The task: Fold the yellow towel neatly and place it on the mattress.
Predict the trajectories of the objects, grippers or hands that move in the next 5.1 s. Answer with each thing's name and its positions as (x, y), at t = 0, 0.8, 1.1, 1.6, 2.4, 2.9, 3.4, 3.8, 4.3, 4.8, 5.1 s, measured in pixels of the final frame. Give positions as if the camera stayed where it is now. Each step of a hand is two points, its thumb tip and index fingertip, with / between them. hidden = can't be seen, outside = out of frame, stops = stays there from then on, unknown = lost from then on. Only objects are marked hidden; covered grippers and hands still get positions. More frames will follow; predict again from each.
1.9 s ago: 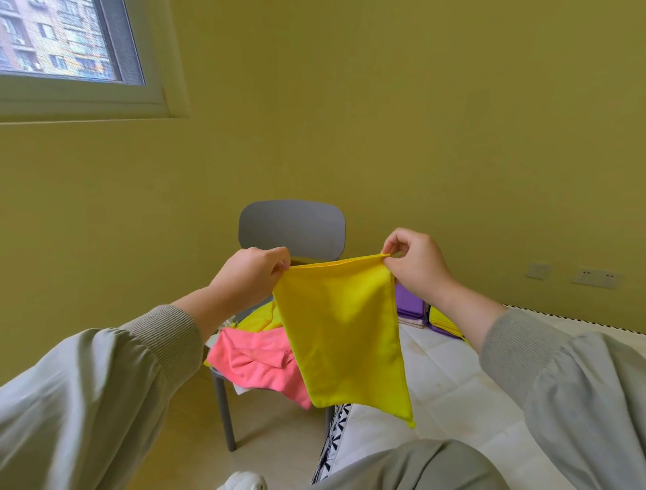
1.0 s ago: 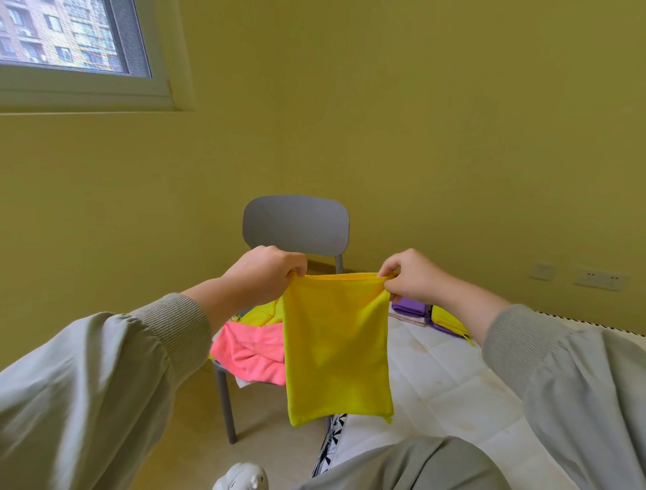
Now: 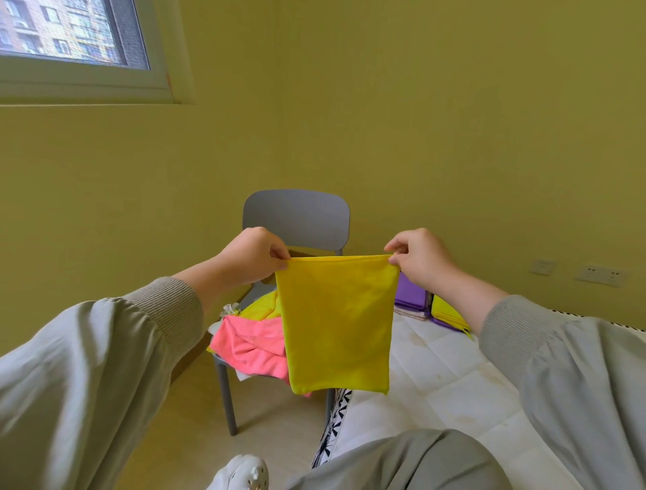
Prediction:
yellow towel: (337, 323) (404, 344) (409, 345) (407, 338) (408, 360) (408, 362) (405, 369) (406, 369) (404, 352) (378, 340) (370, 339)
left hand: (283, 261)/(286, 259) (357, 264)/(355, 268) (374, 290)/(377, 291) (377, 292)/(378, 293) (372, 373)/(376, 353) (377, 356)/(379, 345) (391, 362)/(388, 343) (389, 363)/(388, 342) (392, 345)/(380, 310) (384, 320)/(388, 315) (372, 319)/(373, 315)
right hand: (388, 257)/(384, 253) (452, 268)/(449, 270) (451, 291)/(453, 295) (440, 297)/(439, 297) (450, 380)/(448, 372) (441, 367)/(442, 349) (423, 358)/(435, 346) (430, 358)/(449, 353) (418, 341)/(417, 334) (417, 312)/(417, 317) (418, 331)/(388, 339)

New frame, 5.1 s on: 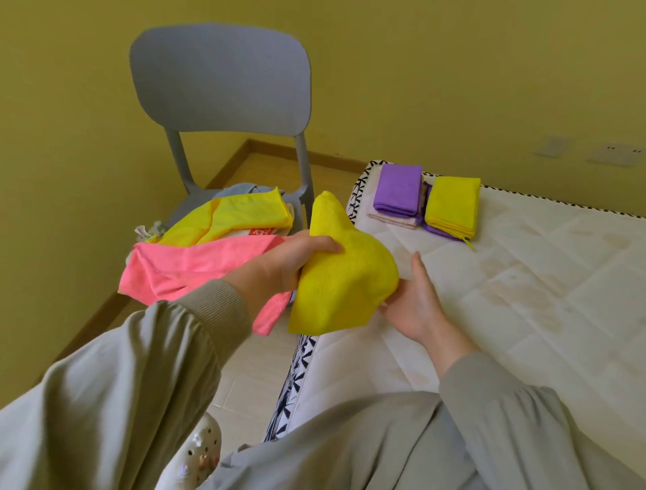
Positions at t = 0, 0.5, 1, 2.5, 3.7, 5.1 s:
yellow towel: (341, 271) (366, 316) (365, 311) (361, 316) (365, 319) (404, 218)
left hand: (343, 246)/(345, 237) (324, 294)/(320, 294) (329, 295)/(324, 293) (329, 311)/(318, 282) (348, 317)/(340, 284) (350, 240)/(352, 239)
right hand: (409, 253)/(366, 266) (393, 301)/(407, 319) (394, 300)/(401, 300) (380, 318)/(389, 316) (374, 315)/(401, 289) (422, 232)/(417, 226)

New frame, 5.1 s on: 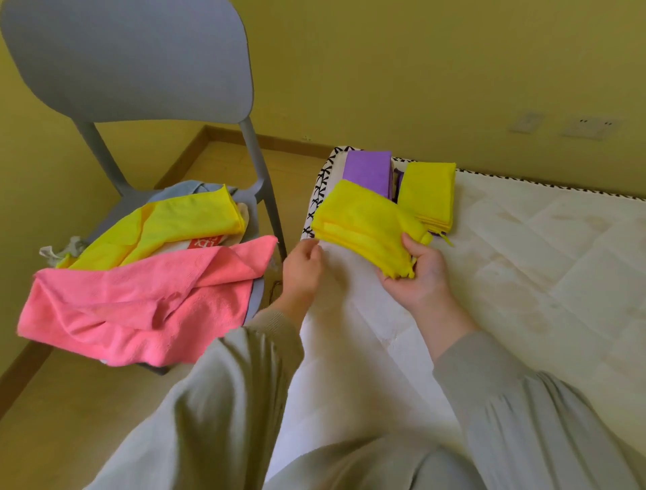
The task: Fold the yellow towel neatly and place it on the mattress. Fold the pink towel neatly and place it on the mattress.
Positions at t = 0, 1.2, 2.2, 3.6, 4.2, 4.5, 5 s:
yellow towel: (367, 226) (428, 182) (421, 200) (425, 196) stops
pink towel: (146, 305) (146, 305) (146, 305) (175, 301) (172, 306) (166, 294) (88, 218)
left hand: (313, 246)/(317, 243) (360, 249)/(350, 223) (360, 249)/(350, 221) (176, 299)/(174, 294) (165, 309)/(162, 284) (112, 243)/(118, 235) outside
right hand: (393, 235)/(388, 227) (423, 214)/(411, 187) (405, 187)/(416, 170) (226, 277)/(229, 239) (198, 274)/(192, 279) (163, 228)/(154, 232) outside

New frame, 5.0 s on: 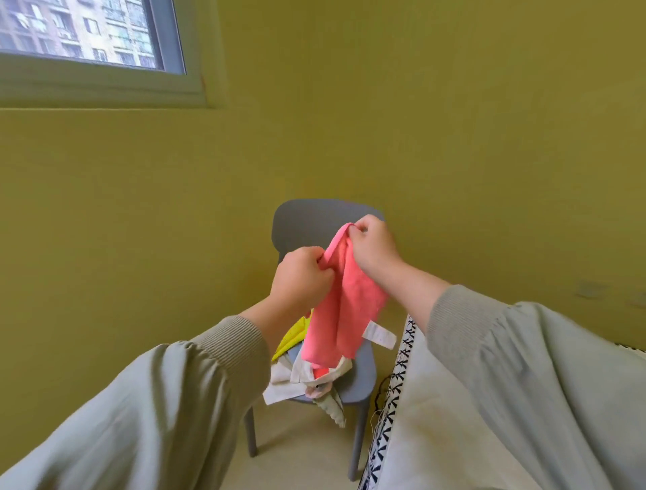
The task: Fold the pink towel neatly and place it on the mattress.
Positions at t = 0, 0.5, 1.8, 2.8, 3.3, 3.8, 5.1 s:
pink towel: (341, 301) (336, 250) (358, 279) (361, 316) (296, 348) (393, 313) (448, 352)
left hand: (322, 270)/(317, 275) (319, 183)/(320, 206) (313, 136)/(307, 144) (309, 207)/(301, 217) (330, 232)/(307, 238) (233, 239)/(254, 246) (376, 255)/(391, 261)
right hand: (349, 225)/(347, 231) (364, 190)/(374, 194) (382, 164)/(378, 182) (394, 206)/(375, 194) (370, 227)/(370, 229) (439, 163)/(432, 175) (542, 263)/(545, 274)

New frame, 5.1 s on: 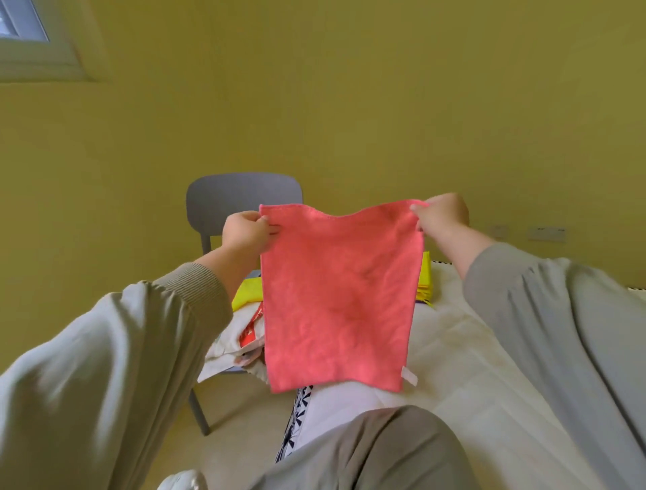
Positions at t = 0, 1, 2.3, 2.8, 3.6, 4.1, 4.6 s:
pink towel: (339, 297) (381, 316) (375, 344) stops
left hand: (264, 218)/(277, 222) (300, 228)/(306, 240) (317, 358)/(326, 353) (311, 373)/(326, 364) (365, 360)/(366, 337) (367, 368)/(360, 344) (366, 371)/(359, 345)
right hand: (413, 207)/(414, 216) (449, 222)/(460, 231) (442, 361)/(431, 354) (441, 376)/(435, 376) (389, 360)/(388, 337) (393, 344)/(397, 324) (384, 328)/(389, 308)

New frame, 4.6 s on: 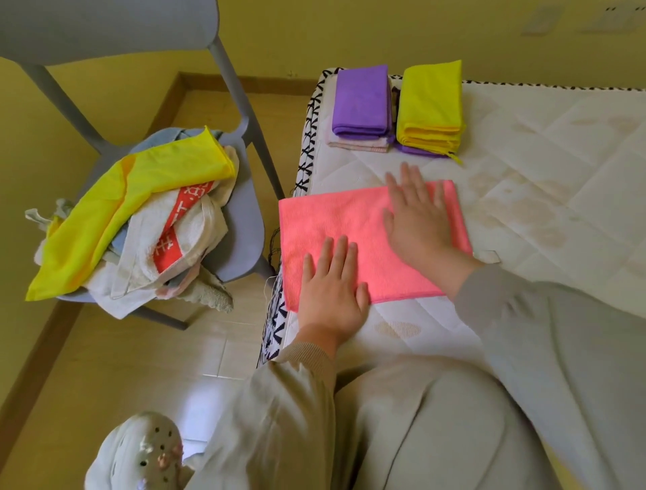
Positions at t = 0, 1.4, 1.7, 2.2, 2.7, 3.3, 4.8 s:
pink towel: (371, 242) (372, 245) (373, 245) (379, 245) (378, 244) (363, 243) (352, 229)
left hand: (363, 280)/(351, 241) (355, 249)/(342, 214) (365, 268)/(359, 233) (368, 267)/(361, 232) (368, 267)/(361, 232) (351, 259)/(342, 208) (212, 109)/(232, 134)
right hand: (387, 210)/(394, 177) (393, 237)/(399, 207) (419, 225)/(422, 208) (511, 247)/(496, 254) (458, 257)/(469, 262) (417, 204)/(421, 187) (474, 74)/(517, 78)

